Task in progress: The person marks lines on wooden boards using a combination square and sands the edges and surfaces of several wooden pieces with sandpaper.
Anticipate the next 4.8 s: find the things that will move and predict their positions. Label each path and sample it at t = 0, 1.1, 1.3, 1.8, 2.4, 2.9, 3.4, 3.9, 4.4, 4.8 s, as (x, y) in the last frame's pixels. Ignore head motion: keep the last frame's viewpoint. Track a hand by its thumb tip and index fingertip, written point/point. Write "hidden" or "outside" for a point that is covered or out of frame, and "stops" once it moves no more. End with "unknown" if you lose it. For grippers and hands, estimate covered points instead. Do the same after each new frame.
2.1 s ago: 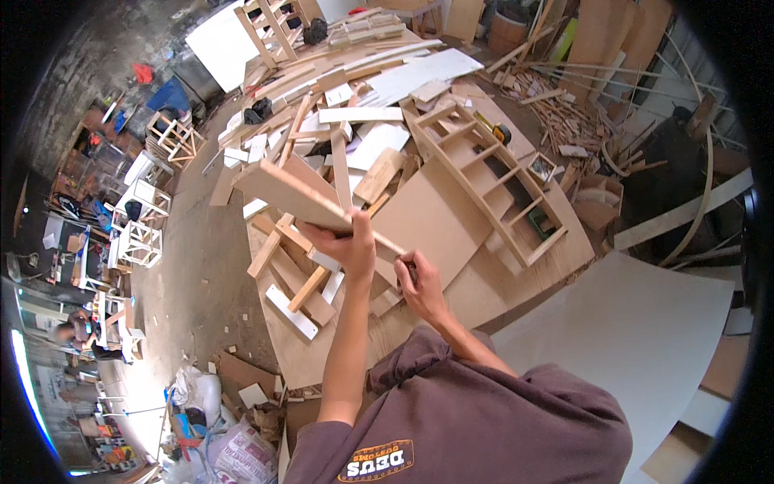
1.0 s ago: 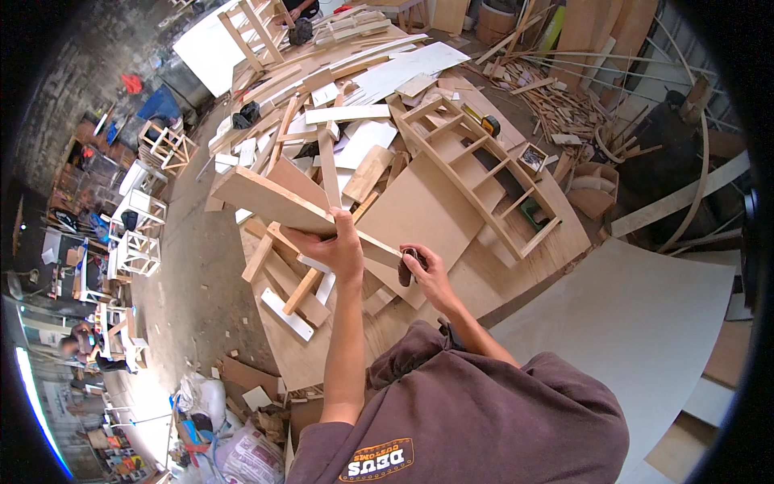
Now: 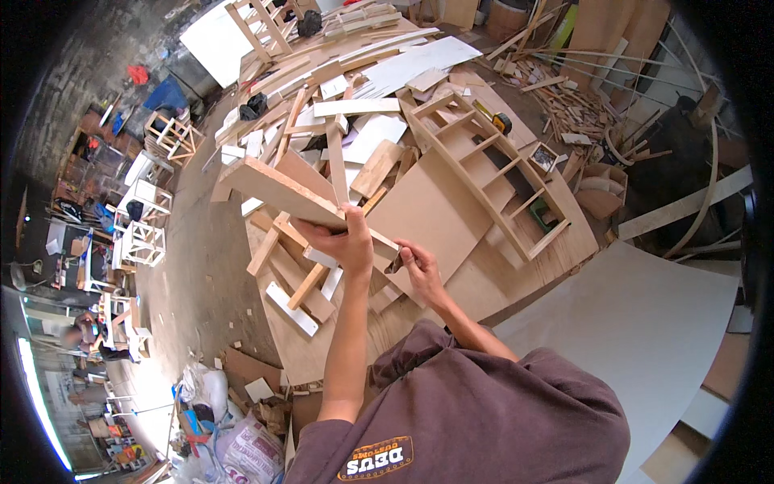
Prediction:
wide plywood strip: (314, 209) (318, 194) (316, 192) (309, 211) (314, 203) (309, 201) (304, 224) (293, 250) (323, 287) (370, 309)
folded sandpaper: (397, 263) (402, 262) (395, 259) (396, 268) (407, 270) (401, 266) (412, 276) (402, 286) (424, 253) (458, 269)
left hand: (344, 205)/(302, 199) (351, 203)/(323, 196) (350, 196)/(315, 186) (336, 206)/(311, 201) (345, 197)/(325, 198) (335, 198)/(323, 202) (320, 208)/(306, 216) (307, 228)/(294, 240) (288, 278)/(284, 284) (321, 313)/(323, 316)
right hand: (402, 249)/(390, 246) (405, 253)/(398, 237) (398, 247)/(390, 230) (396, 254)/(389, 248) (407, 256)/(402, 249) (400, 249)/(393, 243) (403, 261)/(394, 252) (397, 267)/(389, 265) (428, 238)/(420, 241) (464, 251)/(457, 254)

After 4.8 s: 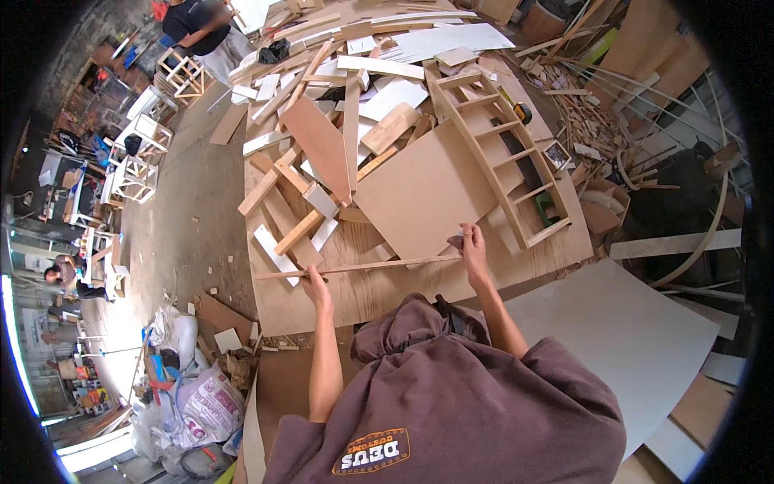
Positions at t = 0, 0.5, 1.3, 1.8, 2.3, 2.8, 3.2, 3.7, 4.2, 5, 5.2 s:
wide plywood strip: (360, 266) (379, 281) (388, 277) (392, 240) (400, 246) (390, 245) stops
folded sandpaper: (457, 242) (474, 272) (486, 297) (452, 272) (459, 225) (448, 201) (439, 196) (425, 206) (449, 184) (444, 190) (419, 219)
left hand: (309, 264)/(310, 267) (352, 285)/(341, 280) (388, 282)/(388, 275) (395, 243)/(392, 238) (403, 248)/(399, 239) (395, 248)/(390, 238) stops
right hand: (466, 225)/(458, 228) (482, 259)/(474, 259) (478, 286)/(481, 288) (450, 262)/(451, 259) (452, 227)/(457, 221) (445, 197)/(444, 202) (443, 203)/(438, 196) (437, 204)/(433, 200) (452, 193)/(447, 185) (443, 205)/(439, 196) (427, 224)/(417, 218)

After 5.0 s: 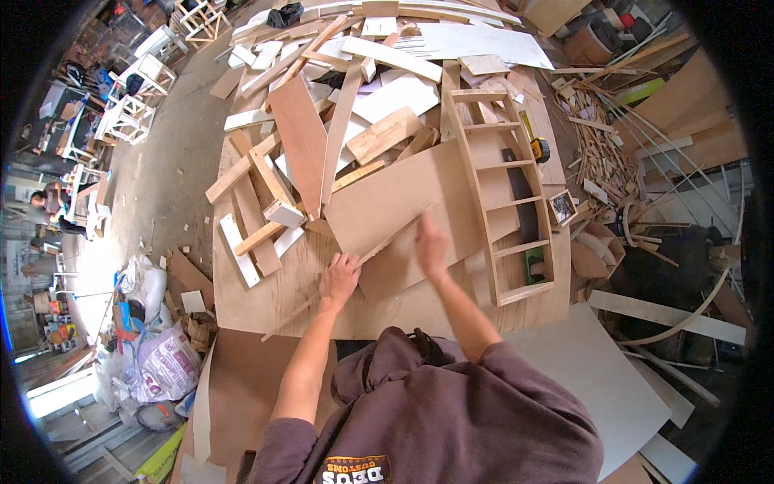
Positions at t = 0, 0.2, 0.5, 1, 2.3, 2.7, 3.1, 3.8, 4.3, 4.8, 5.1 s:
folded sandpaper: (424, 215) (389, 245) (374, 251) (406, 229) (424, 210) (416, 213) (418, 214) (368, 257) (387, 244) (417, 214) (370, 258)
right hand: (419, 232)/(418, 221) (397, 252)/(386, 245) (387, 255)/(381, 247) (411, 240)/(403, 228) (418, 226)/(418, 217) (411, 230)/(410, 221) (416, 231)/(412, 224) (381, 260)/(375, 254) (393, 251)/(389, 249) (417, 222)/(416, 215) (377, 264)/(371, 252)

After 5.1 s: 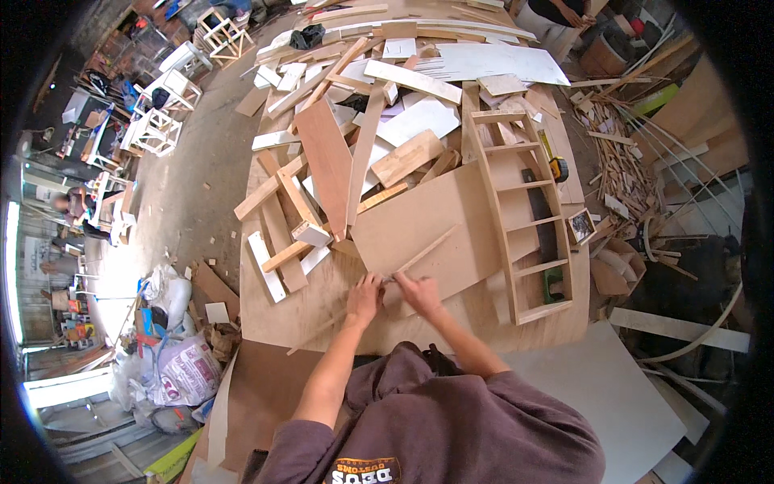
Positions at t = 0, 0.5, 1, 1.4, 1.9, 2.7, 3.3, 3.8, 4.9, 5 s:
wide plywood strip: (381, 282) (380, 284) (381, 283) (378, 286) (378, 284) (369, 299) (393, 289) (398, 288) (419, 277) (419, 280)
narrow plywood strip: (364, 150) (364, 150) (364, 150) (364, 150) (364, 150) (364, 150) hidden hidden (371, 124) (369, 136)
folded sandpaper: (395, 277) (422, 258) (441, 239) (410, 266) (410, 257) (422, 261) (468, 240) (472, 240) (429, 267) (430, 268)
left hand: (383, 289)/(379, 281) (382, 289)/(379, 279) (384, 288)/(380, 280) (384, 286)/(380, 274) (384, 301)/(376, 262) (371, 311)/(354, 280) (377, 300)/(378, 289) (378, 305)/(379, 294) (368, 181)/(350, 162) (373, 190)/(353, 172)
right hand: (402, 283)/(397, 272) (425, 266)/(424, 263) (438, 246)/(437, 241) (413, 272)/(412, 265) (412, 261)/(417, 258) (419, 268)/(423, 259) (464, 244)/(471, 240) (470, 249)/(471, 243) (427, 269)/(435, 266) (426, 271)/(435, 268)

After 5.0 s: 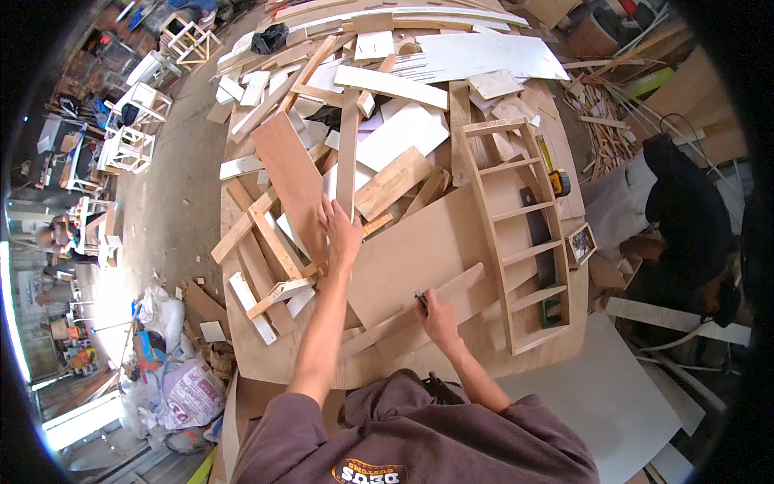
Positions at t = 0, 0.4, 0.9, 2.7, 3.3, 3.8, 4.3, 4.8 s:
wide plywood strip: (411, 313) (402, 316) (384, 315) (388, 317) (424, 302) (398, 304) (375, 325) (381, 321)
narrow plywood strip: (346, 163) (345, 256) (338, 283) (378, 316) (332, 355) (345, 339) (370, 326) (370, 326)
folded sandpaper: (422, 300) (429, 300) (437, 299) (468, 314) (522, 298) (498, 296) (448, 293) (453, 291)
left hand: (355, 218)/(332, 199) (340, 296)/(353, 302) (345, 335)/(340, 329) (349, 345)/(336, 326) (305, 359)/(302, 342) (338, 341)/(313, 324) (366, 334)/(357, 310) (372, 335)/(366, 310)
right hand: (418, 303)/(427, 300) (428, 303)/(431, 294) (433, 304)/(439, 294) (464, 313)/(473, 307) (518, 296)/(524, 293) (492, 292)/(502, 288) (441, 291)/(449, 286) (448, 290)/(455, 284)

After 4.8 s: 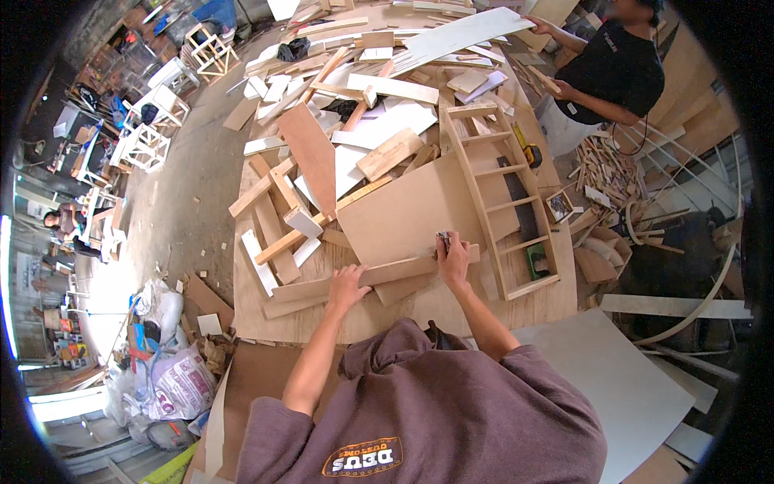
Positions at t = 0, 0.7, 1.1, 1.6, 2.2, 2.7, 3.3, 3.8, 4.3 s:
wide plywood strip: (379, 273) (374, 276) (372, 242) (368, 246) (369, 247) (374, 270) (390, 277) (402, 279) (390, 281)
folded sandpaper: (444, 241) (470, 242) (479, 233) (384, 235) (436, 202) (396, 254) (467, 222) (416, 256) (400, 261)
left hand: (370, 292)/(364, 268) (371, 284)/(368, 278) (367, 247)/(362, 241) (368, 254)/(366, 247) (366, 253)/(363, 247) (380, 269)/(373, 270) (392, 275)/(380, 273) (405, 274)/(391, 272) (389, 282)/(377, 277)
right hand: (439, 239)/(445, 235) (465, 240)/(467, 238) (474, 228)/(479, 229) (393, 234)/(394, 231) (430, 211)/(432, 208) (403, 251)/(404, 249) (462, 230)/(463, 230) (432, 260)/(433, 258) (418, 262)/(418, 260)

